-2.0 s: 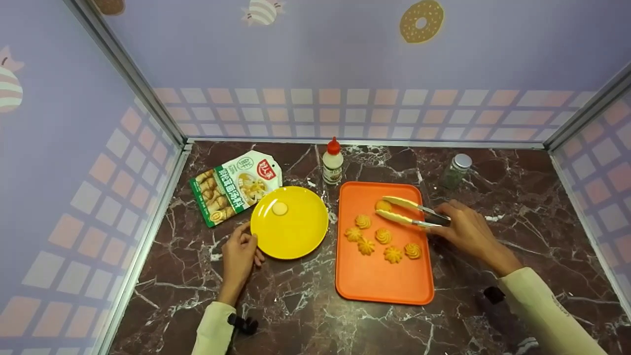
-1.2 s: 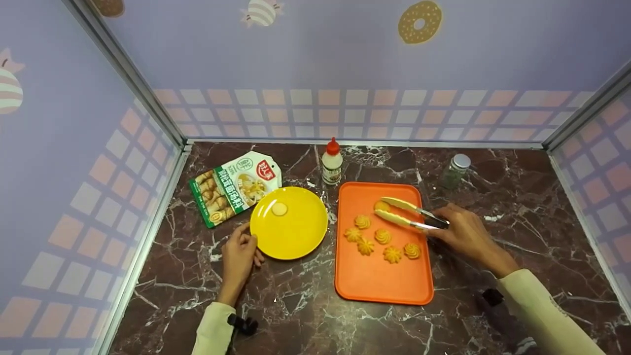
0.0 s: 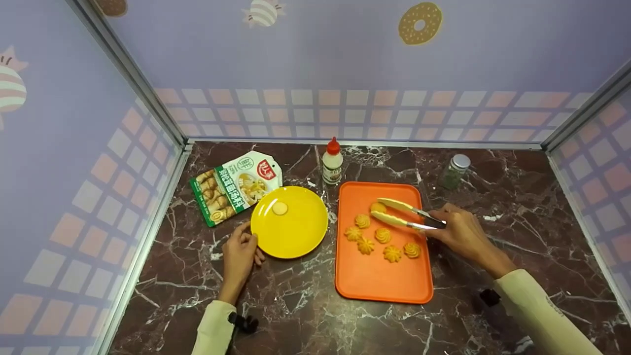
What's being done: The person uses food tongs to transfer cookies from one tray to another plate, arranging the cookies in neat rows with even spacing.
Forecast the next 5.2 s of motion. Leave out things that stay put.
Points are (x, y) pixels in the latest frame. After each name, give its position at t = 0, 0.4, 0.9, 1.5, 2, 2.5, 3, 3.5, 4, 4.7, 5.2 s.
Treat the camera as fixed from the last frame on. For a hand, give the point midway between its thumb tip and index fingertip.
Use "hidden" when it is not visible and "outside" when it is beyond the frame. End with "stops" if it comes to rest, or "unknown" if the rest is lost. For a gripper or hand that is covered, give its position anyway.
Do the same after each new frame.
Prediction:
metal food tongs with yellow tips: (408, 216) (408, 213) (404, 212) (394, 212) (384, 213) (374, 213) (363, 214) (351, 215) (339, 217) (327, 220) (318, 221)
round golden cookie: (378, 208) (378, 204) (373, 205) (363, 207) (352, 208) (343, 208) (332, 210) (319, 213) (309, 216) (295, 220) (287, 222)
right hand: (420, 219) (422, 219) (418, 219) (408, 218) (398, 218) (388, 217) (375, 217) (363, 217) (352, 217) (337, 220) (329, 220)

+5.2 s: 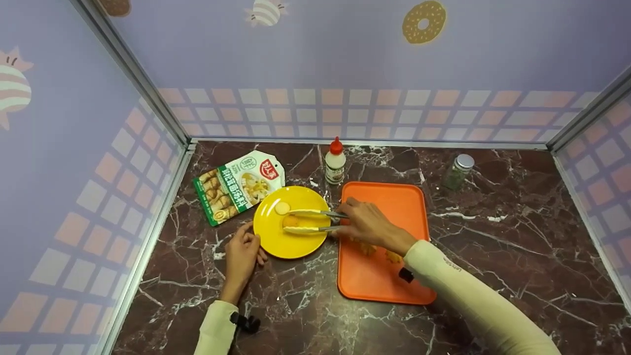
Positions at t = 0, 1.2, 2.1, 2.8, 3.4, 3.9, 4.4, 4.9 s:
metal food tongs with yellow tips: (320, 221) (311, 222) (305, 217) (303, 214) (303, 213) (319, 209) (329, 208) (339, 211)
round golden cookie: (290, 222) (281, 223) (277, 217) stops
right hand: (331, 220) (320, 220) (314, 216) (311, 214) (311, 213) (329, 208) (340, 210) (350, 215)

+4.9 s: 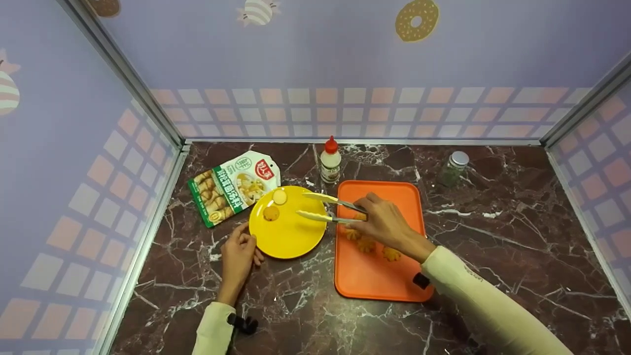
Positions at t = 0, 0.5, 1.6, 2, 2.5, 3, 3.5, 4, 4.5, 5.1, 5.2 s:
metal food tongs with yellow tips: (335, 210) (349, 212) (370, 215) (380, 217) (388, 219) (393, 216) (398, 215) (401, 214) stops
golden swirl cookie: hidden hidden (362, 218) (362, 218) (362, 218) (366, 215) (369, 213) (372, 209) stops
right hand: (346, 214) (361, 216) (384, 220) (393, 221) (401, 223) (407, 217) (410, 216) stops

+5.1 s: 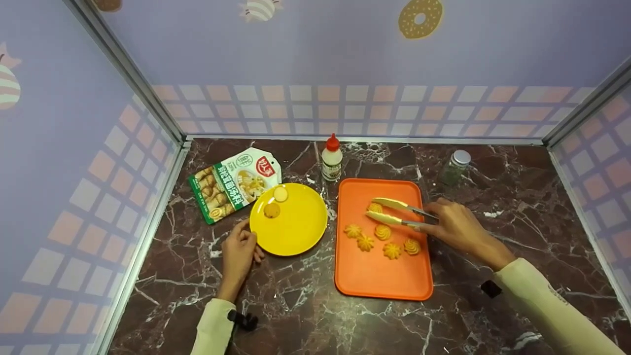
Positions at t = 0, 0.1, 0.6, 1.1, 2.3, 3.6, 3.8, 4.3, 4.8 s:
metal food tongs with yellow tips: (404, 214) (404, 214) (402, 215) (402, 215) (397, 211) (384, 209) (382, 209) (378, 210) (372, 210)
golden swirl cookie: (375, 208) (375, 208) (373, 209) (372, 209) (366, 206) (354, 205) (351, 204) (347, 206) (341, 208)
right hand: (415, 216) (415, 216) (415, 216) (415, 216) (410, 213) (398, 211) (395, 210) (391, 211) (385, 211)

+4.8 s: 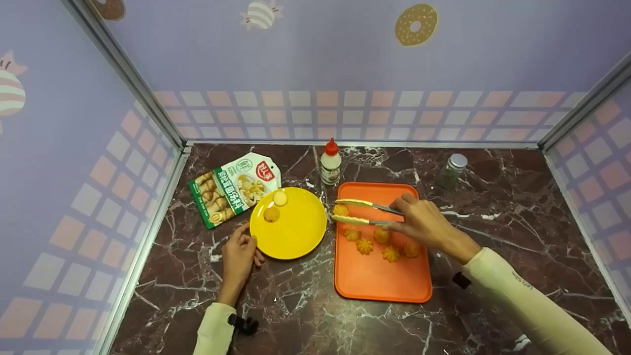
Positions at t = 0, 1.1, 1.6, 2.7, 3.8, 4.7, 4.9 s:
metal food tongs with yellow tips: (371, 213) (358, 214) (352, 215) (334, 215) (321, 217) (318, 215) (317, 214)
golden swirl cookie: (340, 211) (329, 213) (322, 213) (304, 214) (291, 217) stops
right hand: (384, 214) (371, 216) (365, 216) (344, 216) (330, 216) (326, 213) (325, 213)

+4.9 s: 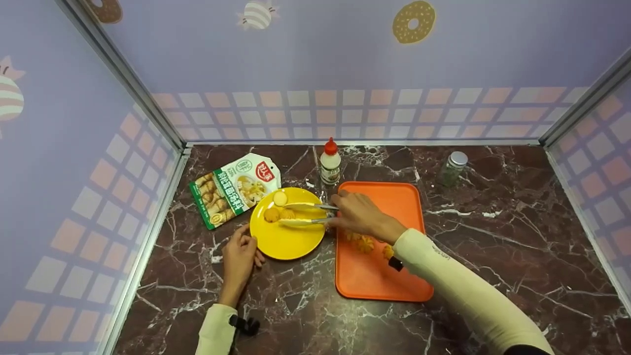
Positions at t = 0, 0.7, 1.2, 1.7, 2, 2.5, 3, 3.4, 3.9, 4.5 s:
metal food tongs with yellow tips: (317, 214) (317, 213) (333, 212) (350, 209) (355, 210) (367, 210) (379, 210) (387, 211) (394, 214) (400, 219)
right hand: (325, 213) (326, 211) (341, 213) (359, 210) (366, 211) (376, 213) (390, 215) (398, 216) (404, 218) (411, 223)

